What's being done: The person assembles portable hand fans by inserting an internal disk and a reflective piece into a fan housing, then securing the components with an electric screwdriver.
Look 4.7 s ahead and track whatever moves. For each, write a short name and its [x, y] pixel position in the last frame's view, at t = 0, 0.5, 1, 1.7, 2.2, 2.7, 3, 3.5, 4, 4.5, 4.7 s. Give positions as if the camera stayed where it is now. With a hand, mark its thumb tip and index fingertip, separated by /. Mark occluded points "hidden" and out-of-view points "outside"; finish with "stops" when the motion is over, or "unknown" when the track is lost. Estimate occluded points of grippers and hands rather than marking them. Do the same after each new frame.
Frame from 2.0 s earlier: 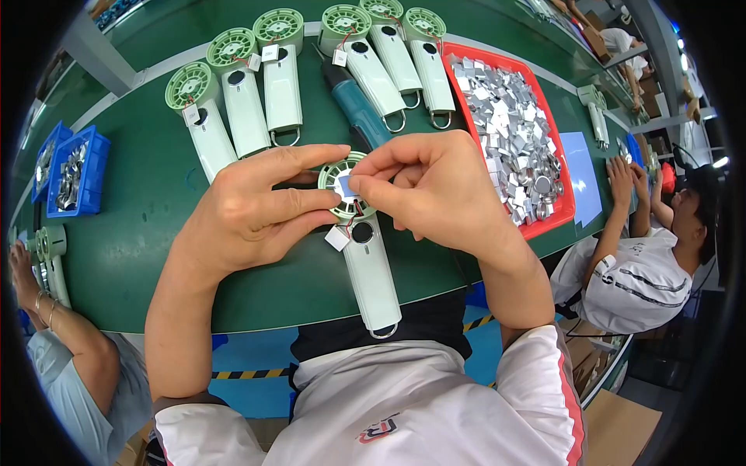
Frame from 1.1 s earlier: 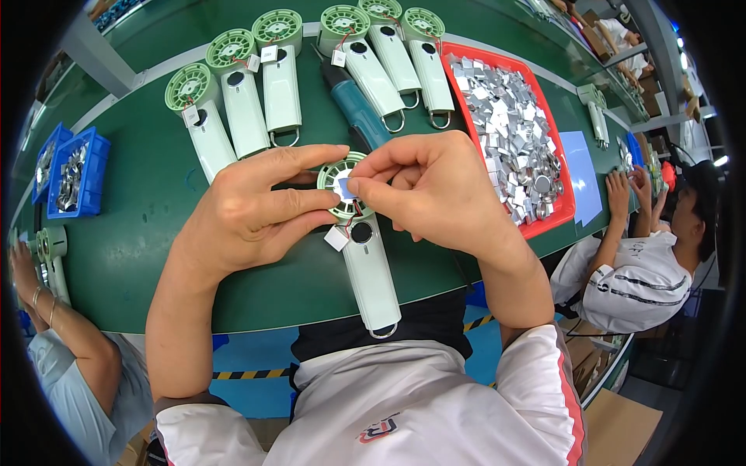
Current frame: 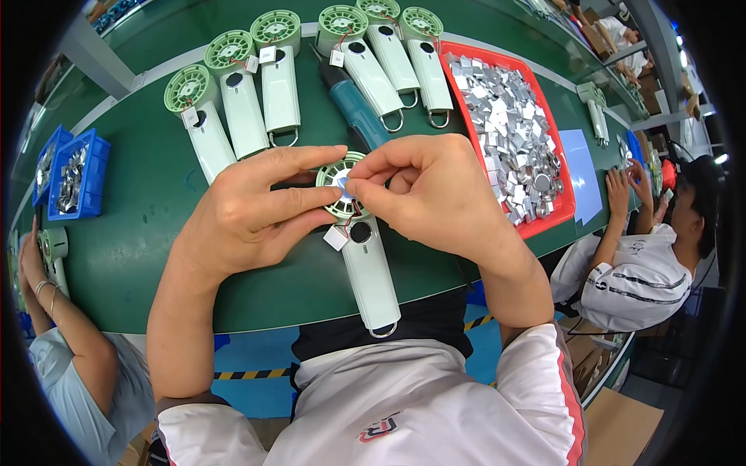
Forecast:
mint green handheld fan: [364, 246] [364, 246] [365, 246] [364, 244] [363, 245] [362, 243] [361, 243] [360, 242] [341, 245] [343, 240] [349, 242]
left hand: [323, 215]/[337, 192] [323, 216]/[337, 189] [325, 216]/[339, 191] [323, 215]/[339, 192] [323, 218]/[339, 191] [320, 217]/[333, 188] [319, 219]/[335, 189] [316, 217]/[331, 190] [297, 214]/[312, 188] [301, 209]/[319, 184] [312, 209]/[322, 184]
right hand: [357, 184]/[361, 178] [356, 182]/[360, 177] [358, 174]/[363, 175] [382, 184]/[353, 170] [385, 193]/[357, 184] [380, 190]/[357, 182] [378, 188]/[357, 180] [377, 197]/[353, 187] [384, 209]/[371, 195] [515, 166]/[519, 154] [501, 169]/[503, 155]

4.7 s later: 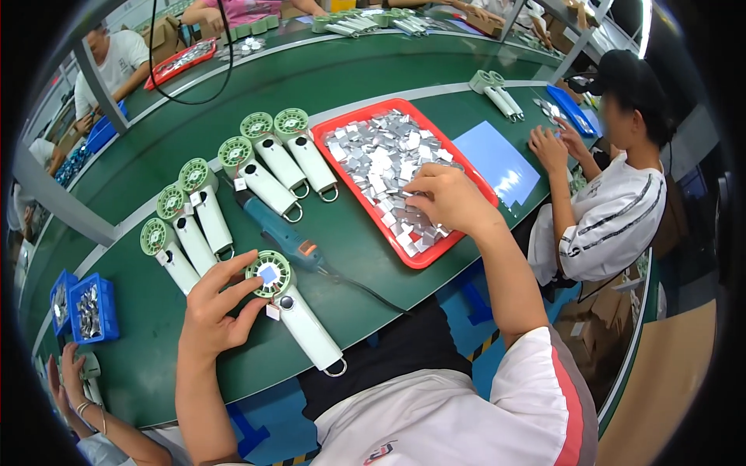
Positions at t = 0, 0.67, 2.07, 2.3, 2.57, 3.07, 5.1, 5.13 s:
square silver metal plate: hidden [386, 193] [309, 236] [273, 271] [278, 273] stops
right hand: [411, 202]/[408, 190] [393, 194]/[391, 186] [326, 235]/[310, 231] [289, 271]/[271, 267] [293, 275]/[275, 270] stops

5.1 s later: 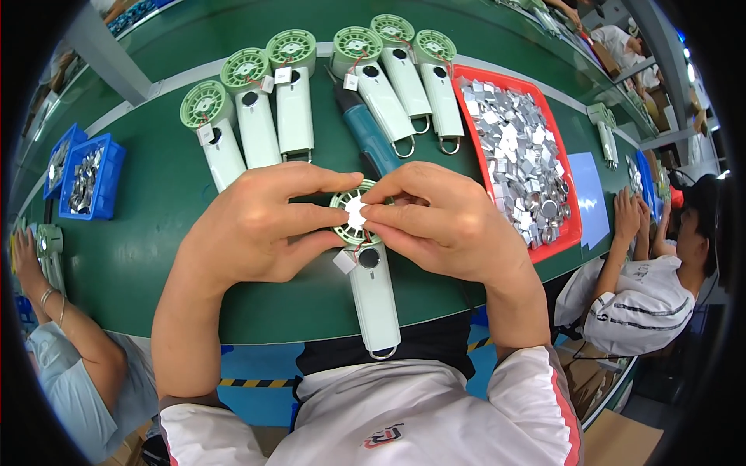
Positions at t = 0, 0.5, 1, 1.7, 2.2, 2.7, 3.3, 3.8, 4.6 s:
mint green handheld fan: [369, 267] [366, 269] [368, 268] [371, 265] [370, 267] [362, 263] [343, 259] [326, 254] [323, 252]
glossy light blue sheet: [589, 199] [589, 199] [589, 199] [589, 199] [589, 199] [589, 199] [589, 199] [589, 199] [586, 226]
left hand: [333, 239]/[352, 214] [322, 238]/[338, 213] [322, 237]/[340, 214] [330, 234]/[344, 211] [327, 237]/[345, 215] [310, 232]/[332, 202] [298, 237]/[321, 196] [287, 233]/[309, 186] [283, 228]/[303, 172]
right hand: [377, 221]/[369, 209] [395, 197]/[381, 178] [368, 226]/[364, 212] [372, 219]/[368, 213] [395, 204]/[380, 195] [377, 234]/[345, 204] [531, 243]/[536, 227] [569, 270]/[575, 256] [559, 274]/[570, 262]

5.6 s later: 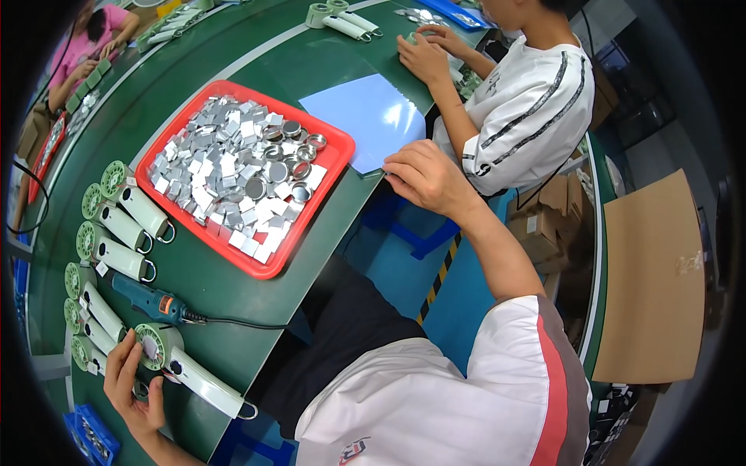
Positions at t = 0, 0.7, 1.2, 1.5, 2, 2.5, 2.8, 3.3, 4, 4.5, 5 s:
small blue square pad: hidden hidden hidden hidden [383, 156] [325, 178] [158, 323] [152, 348] [150, 349] [153, 355] [155, 338]
glossy light blue sheet: [367, 120] [366, 120] [366, 121] [365, 120] [362, 119] [333, 127] stops
right hand: [391, 177]/[388, 166] [391, 177]/[388, 168] [389, 175]/[390, 171] [389, 175]/[389, 169] [386, 160]/[388, 154] [338, 169]/[330, 166] [171, 311]/[155, 317] [164, 340]/[144, 347] [166, 343]/[144, 351] [159, 339]/[149, 330] [161, 339]/[157, 336]

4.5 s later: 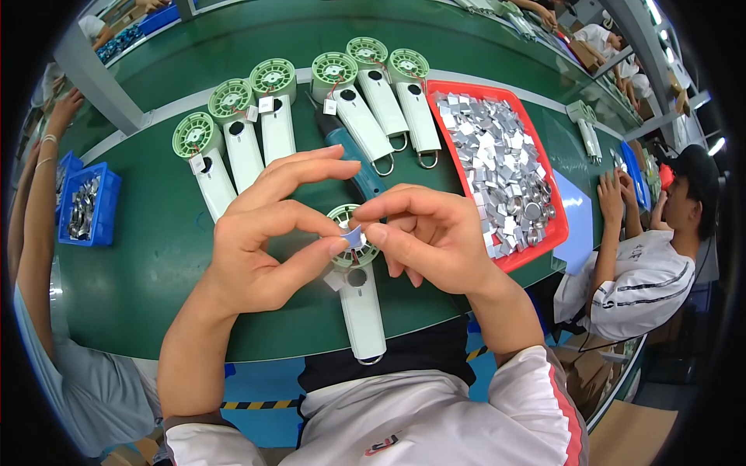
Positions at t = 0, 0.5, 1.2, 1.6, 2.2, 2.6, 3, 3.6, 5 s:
small blue square pad: [352, 239] [361, 224] [361, 226] [356, 226] stops
left hand: [333, 245]/[337, 237] [328, 243]/[341, 212] [334, 259]/[338, 206] [334, 257]/[319, 230] [337, 258]/[322, 232] [335, 256]/[322, 232] [333, 256]/[322, 232] [332, 257]/[325, 227] [333, 258]/[346, 225]
right hand: [373, 231]/[359, 211] [369, 232]/[364, 226] [370, 228]/[368, 217] [359, 225]/[361, 219] stops

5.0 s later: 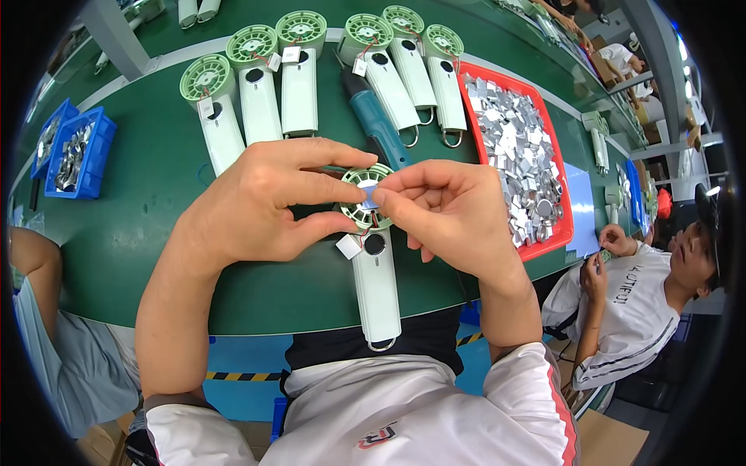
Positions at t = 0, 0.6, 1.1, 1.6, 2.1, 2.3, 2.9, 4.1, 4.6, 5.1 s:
white square wired chip: [349, 246] [349, 246] [349, 246] [349, 246] [348, 243] [347, 241] [346, 238] [364, 202] stops
left hand: [344, 228]/[365, 193] [340, 224]/[358, 195] [341, 225]/[359, 193] [336, 223]/[358, 191] [331, 217]/[358, 193] [332, 217]/[359, 193] [336, 222]/[361, 193] [351, 208]/[358, 163] [348, 209]/[367, 193] [348, 205]/[364, 193]
right hand: [376, 195]/[377, 193] [380, 194]/[382, 192] [395, 190]/[382, 177] [390, 192]/[379, 177] [347, 262]/[358, 251] [360, 254]/[368, 245] [369, 254]/[371, 243] [383, 206]/[368, 184] [385, 225]/[378, 207] [373, 228]/[375, 211]

